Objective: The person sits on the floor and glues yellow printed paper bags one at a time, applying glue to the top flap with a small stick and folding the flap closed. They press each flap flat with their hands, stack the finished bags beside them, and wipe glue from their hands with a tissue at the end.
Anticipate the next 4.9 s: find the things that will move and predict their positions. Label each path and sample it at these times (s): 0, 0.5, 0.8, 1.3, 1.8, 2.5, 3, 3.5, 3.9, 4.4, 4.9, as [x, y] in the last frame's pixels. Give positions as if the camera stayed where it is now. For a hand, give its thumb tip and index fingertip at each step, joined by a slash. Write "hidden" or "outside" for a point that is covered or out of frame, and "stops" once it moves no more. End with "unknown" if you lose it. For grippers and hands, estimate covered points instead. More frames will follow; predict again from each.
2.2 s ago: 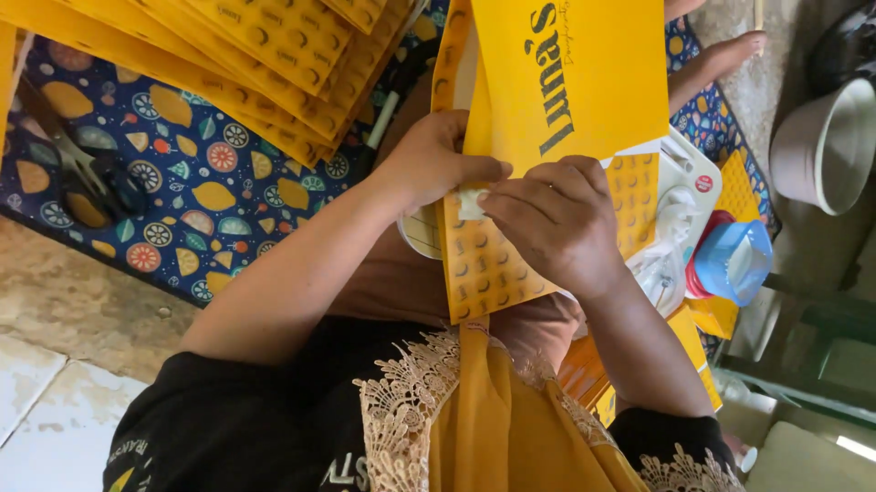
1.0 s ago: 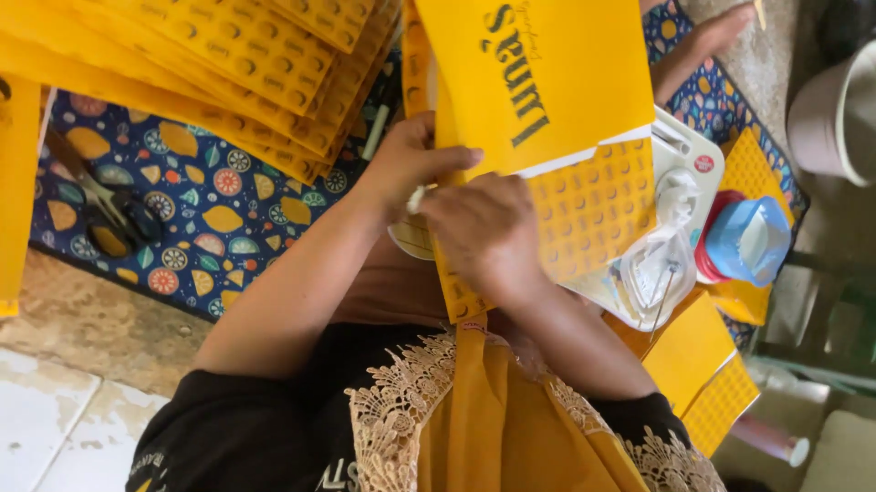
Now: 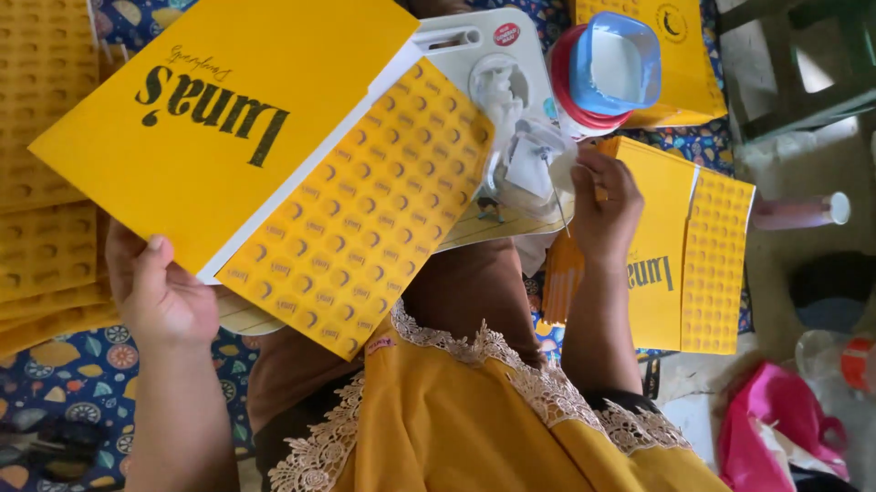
yellow Luna's printed paper bag: [274, 164] [290, 170] [306, 166] [305, 163] [302, 169] [293, 164] [278, 168] [231, 200] [221, 205] [211, 208] [211, 207]
small crumpled white tissue: [564, 169] [516, 197] [506, 201] [488, 208] [506, 181] [498, 219] stops
left hand: [160, 248]/[132, 203] [163, 252]/[124, 222] [166, 253]/[128, 220] [160, 252]/[125, 218] [173, 259]/[132, 226] [172, 264]/[137, 220] [139, 255]/[99, 215] [131, 285]/[84, 230] [156, 281]/[69, 227] [124, 282]/[61, 224] [149, 288]/[42, 248]
right hand: [577, 173]/[582, 157] [531, 194]/[534, 181] [478, 221]/[477, 215] [517, 212]/[489, 193] [541, 180]/[531, 175] [552, 191]/[550, 175] [280, 258]/[276, 231] [251, 297]/[245, 282] [246, 287]/[241, 281] [238, 300]/[236, 295] [240, 291]/[235, 285]

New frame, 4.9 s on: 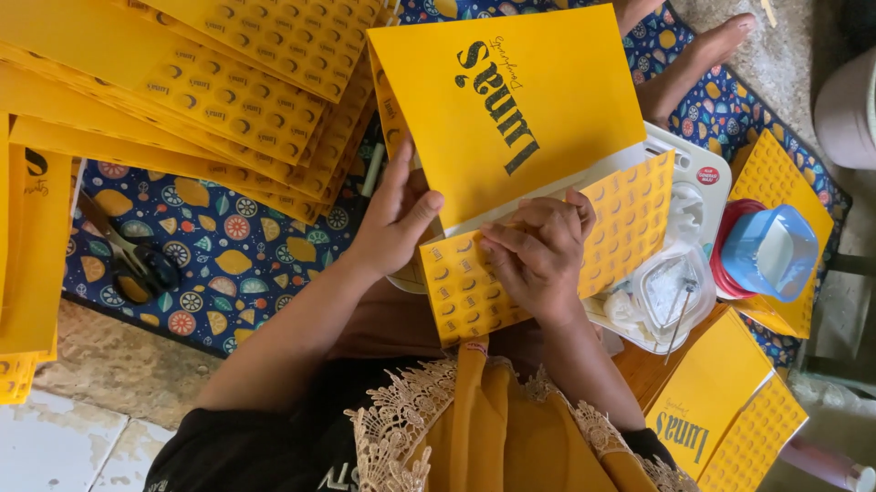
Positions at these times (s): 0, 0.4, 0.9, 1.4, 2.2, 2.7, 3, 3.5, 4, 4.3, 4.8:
yellow Luna's printed paper bag: [523, 167] [525, 166] [526, 162] [531, 165] [530, 161] [536, 142] [533, 146] [524, 148] [517, 144] stops
left hand: [425, 191]/[400, 121] [422, 192]/[399, 125] [434, 191]/[399, 119] [428, 188]/[396, 124] [438, 187]/[399, 120] [438, 184]/[403, 118] [435, 193]/[412, 131] [421, 181]/[378, 108] [451, 242]/[428, 155] [442, 231]/[424, 146] [440, 233]/[421, 143]
right hand: [481, 234]/[481, 228] [482, 226]/[481, 223] [478, 227]/[478, 221] [479, 225]/[483, 222] [474, 226]/[481, 223] [480, 215]/[485, 213] [481, 212]/[488, 207] [480, 213]/[483, 206] [471, 258]/[474, 215] [461, 259]/[468, 216] [462, 257]/[471, 217]

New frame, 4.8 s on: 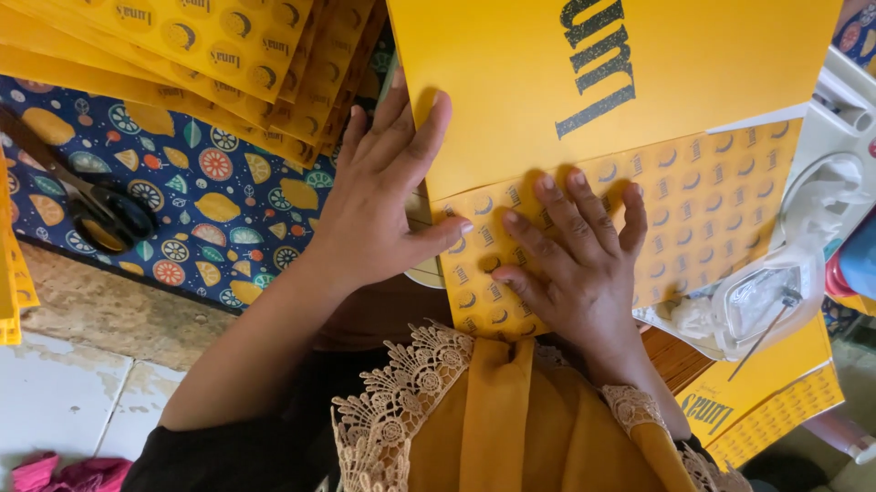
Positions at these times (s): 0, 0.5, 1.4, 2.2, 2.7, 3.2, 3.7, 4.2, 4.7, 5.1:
yellow Luna's printed paper bag: [600, 107] [601, 107] [602, 106] [595, 103] [595, 104] [595, 102] [596, 100] [603, 104] [598, 86] [600, 93]
left hand: [461, 225]/[445, 102] [466, 215]/[445, 103] [462, 201]/[448, 94] [472, 236]/[443, 103] [469, 222]/[442, 103] [472, 219]/[446, 108] [478, 219]/[446, 105] [473, 208]/[444, 89] [643, 26]/outside [643, 25]/outside
right hand: [488, 267]/[507, 210] [487, 261]/[508, 210] [486, 259]/[510, 204] [483, 262]/[505, 209] [482, 260]/[504, 209] [483, 260]/[506, 208] [486, 257]/[506, 208] [489, 257]/[514, 204] [494, 252]/[516, 197] [501, 246]/[517, 189]

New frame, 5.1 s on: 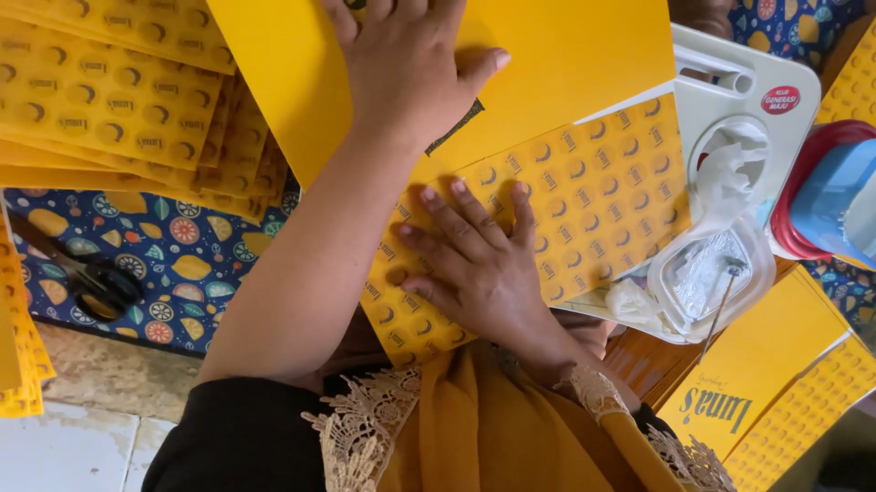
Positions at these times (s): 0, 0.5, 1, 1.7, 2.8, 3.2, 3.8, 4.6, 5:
yellow Luna's printed paper bag: [465, 116] [461, 110] [455, 105] [461, 105] [434, 133] [409, 160] [414, 135] [450, 146] [455, 148]
left hand: [502, 41]/outside [501, 53]/outside [497, 42]/outside [499, 29]/outside [259, 174]/[219, 139] [249, 186]/[133, 102] [264, 180]/[237, 123] [316, 218]/[272, 132] [312, 220]/[272, 127]
right hand: [399, 277]/[403, 221] [445, 254]/[454, 200] [428, 262]/[445, 181] [428, 260]/[445, 179] [435, 246]/[444, 201] [509, 167]/[526, 142] [523, 261]/[558, 237] [530, 212]/[558, 215] [540, 213]/[581, 232]

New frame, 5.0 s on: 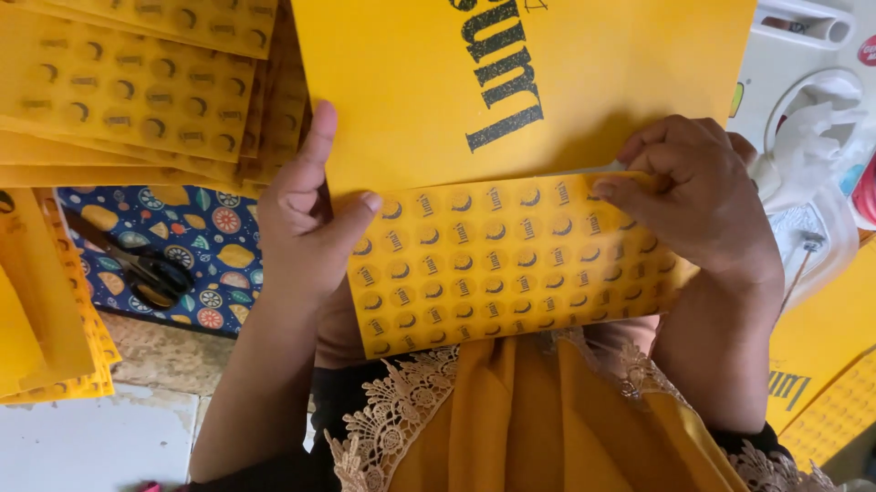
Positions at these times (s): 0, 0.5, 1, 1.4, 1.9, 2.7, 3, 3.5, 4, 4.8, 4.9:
yellow Luna's printed paper bag: [517, 126] [527, 138] [528, 140] [535, 143] [529, 139] [517, 140] stops
left hand: [371, 205]/[332, 111] [371, 176]/[373, 130] [400, 210]/[364, 112] [405, 213]/[358, 115] [396, 204]/[341, 103] [384, 208]/[330, 102] [385, 201]/[330, 94] [384, 196]/[335, 93] [396, 190]/[336, 90] [377, 187]/[330, 93] [378, 186]/[327, 88]
right hand: [605, 193]/[652, 211] [593, 212]/[622, 190] [580, 214]/[609, 190] [568, 213]/[606, 182] [575, 220]/[632, 192] [586, 215]/[625, 193] [583, 222]/[620, 195] [587, 223]/[628, 198] [591, 216]/[631, 197] [582, 211]/[631, 193] [583, 209]/[630, 193]

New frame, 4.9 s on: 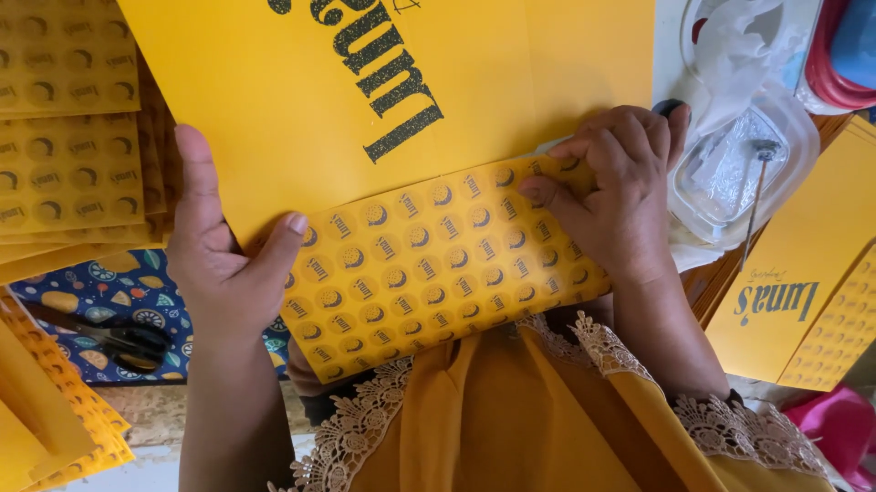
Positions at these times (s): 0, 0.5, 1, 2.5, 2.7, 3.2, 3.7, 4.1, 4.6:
left hand: [290, 215]/[190, 132] [290, 214]/[194, 131] [290, 214]/[194, 130] [297, 216]/[202, 127] [296, 218]/[204, 129] [290, 219]/[200, 137] [302, 225]/[210, 139] [286, 222]/[221, 139] [291, 211]/[220, 136]
right hand: [518, 186]/[561, 158] [519, 185]/[560, 159] [519, 184]/[557, 163] [531, 194]/[543, 187] [531, 198]/[550, 163] [529, 199]/[544, 152] [521, 198]/[536, 156] [511, 205]/[535, 156] [508, 203]/[533, 157]

